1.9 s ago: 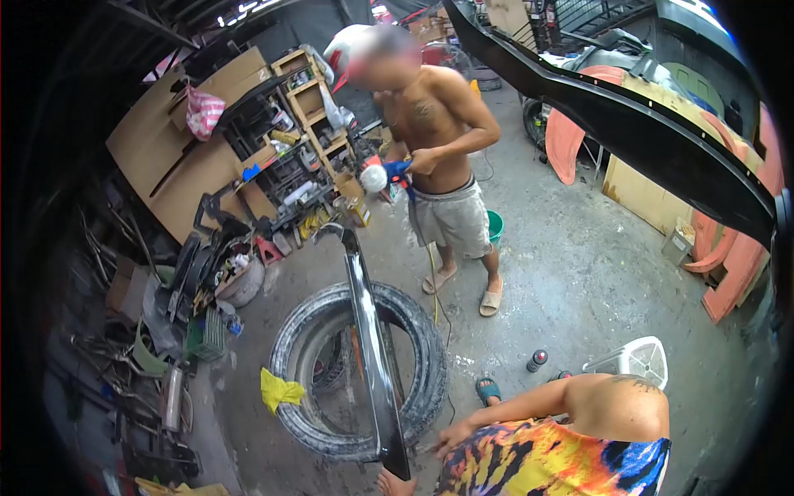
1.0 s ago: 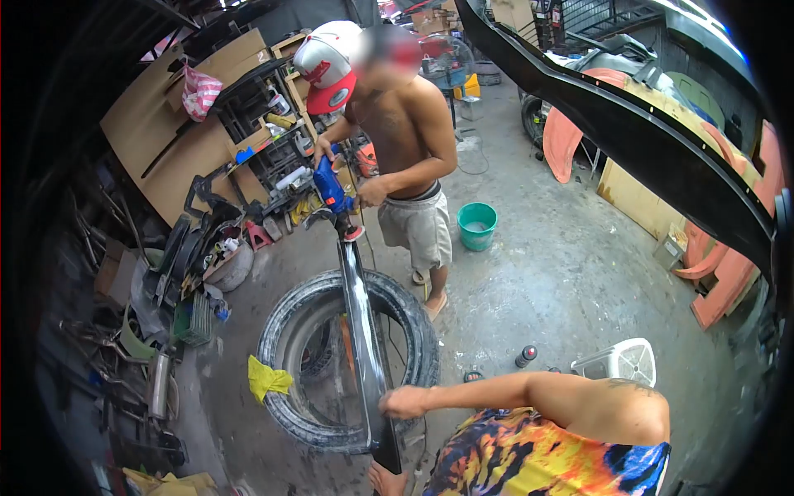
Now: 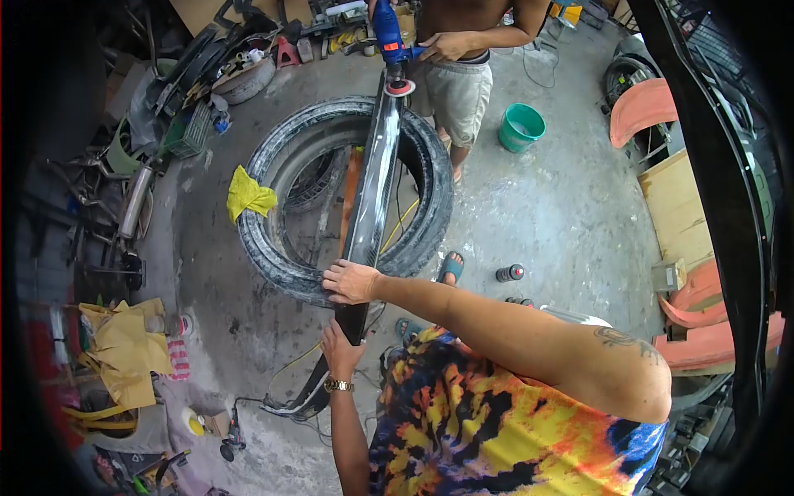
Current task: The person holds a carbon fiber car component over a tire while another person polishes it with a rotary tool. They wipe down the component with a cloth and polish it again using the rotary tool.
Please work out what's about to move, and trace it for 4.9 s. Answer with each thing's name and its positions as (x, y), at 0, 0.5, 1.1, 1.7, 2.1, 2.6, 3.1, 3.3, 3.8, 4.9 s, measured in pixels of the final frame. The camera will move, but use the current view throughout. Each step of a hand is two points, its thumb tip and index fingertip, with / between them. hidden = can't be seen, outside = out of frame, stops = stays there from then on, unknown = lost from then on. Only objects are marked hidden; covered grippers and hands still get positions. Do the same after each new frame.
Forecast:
left hand: (363, 341)/(330, 315) (363, 342)/(332, 317) (372, 318)/(334, 308) (369, 321)/(336, 310) stops
right hand: (332, 298)/(331, 284) (334, 296)/(329, 282) (335, 297)/(329, 282) (396, 261)/(387, 236) (423, 232)/(431, 229) (425, 241)/(431, 205) stops

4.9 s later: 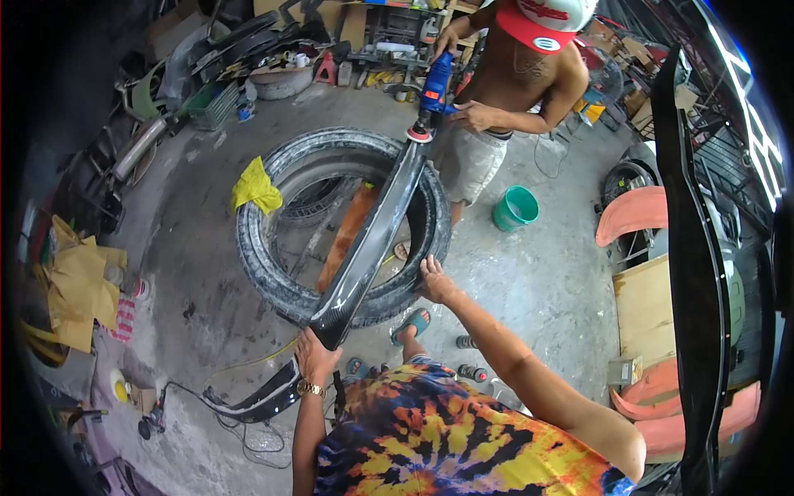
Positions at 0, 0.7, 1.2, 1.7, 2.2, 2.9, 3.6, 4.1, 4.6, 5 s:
long black carbon fiber car spoiler: (383, 224) (385, 224) (384, 223) (385, 222) (384, 222) (383, 224) (379, 225) (371, 245) (377, 236) (379, 236)

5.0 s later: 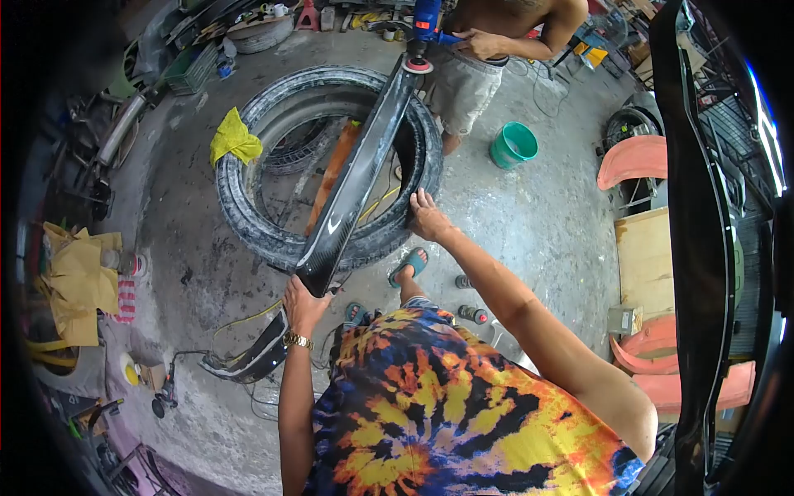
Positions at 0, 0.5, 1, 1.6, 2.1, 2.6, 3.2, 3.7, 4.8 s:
long black carbon fiber car spoiler: (363, 171) (363, 171) (364, 168) (371, 155) (372, 153) (372, 149) (372, 150) (372, 149) (368, 157)
right hand: (410, 226)/(414, 189) (433, 258)/(436, 247) (400, 255)/(403, 263) (311, 237)/(315, 226) (310, 240)/(318, 230) (310, 248)/(316, 230) stops

